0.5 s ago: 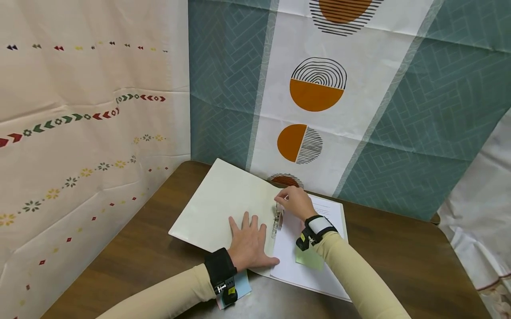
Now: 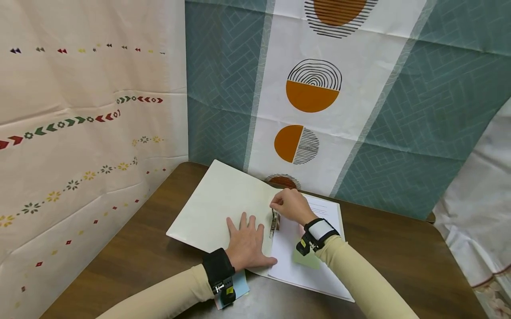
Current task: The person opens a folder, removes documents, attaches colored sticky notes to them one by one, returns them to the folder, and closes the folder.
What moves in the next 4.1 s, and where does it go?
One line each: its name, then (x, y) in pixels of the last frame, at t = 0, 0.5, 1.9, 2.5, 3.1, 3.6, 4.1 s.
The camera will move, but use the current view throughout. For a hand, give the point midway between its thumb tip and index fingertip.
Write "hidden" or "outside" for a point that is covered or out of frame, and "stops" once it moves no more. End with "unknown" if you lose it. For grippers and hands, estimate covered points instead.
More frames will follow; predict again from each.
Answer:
right hand: (269, 207) (267, 223) (272, 236) (272, 238) (271, 239) (271, 239) (273, 235)

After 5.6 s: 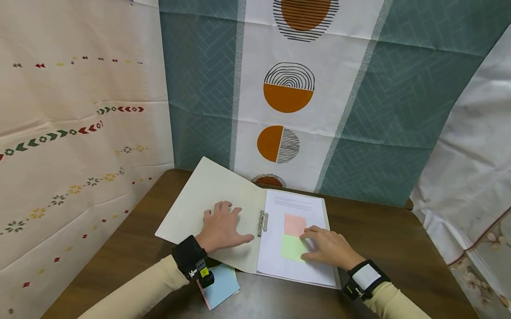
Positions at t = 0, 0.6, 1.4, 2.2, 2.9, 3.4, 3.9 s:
cream folder with metal clip: (249, 225) (249, 226) (251, 225) (273, 225) (291, 221) (295, 234) (293, 234)
left hand: (244, 224) (199, 194) (201, 190) (258, 179) (279, 202) (285, 240) (285, 241)
right hand: (298, 249) (299, 249) (299, 249) (300, 249) (322, 264) (331, 270) (331, 271)

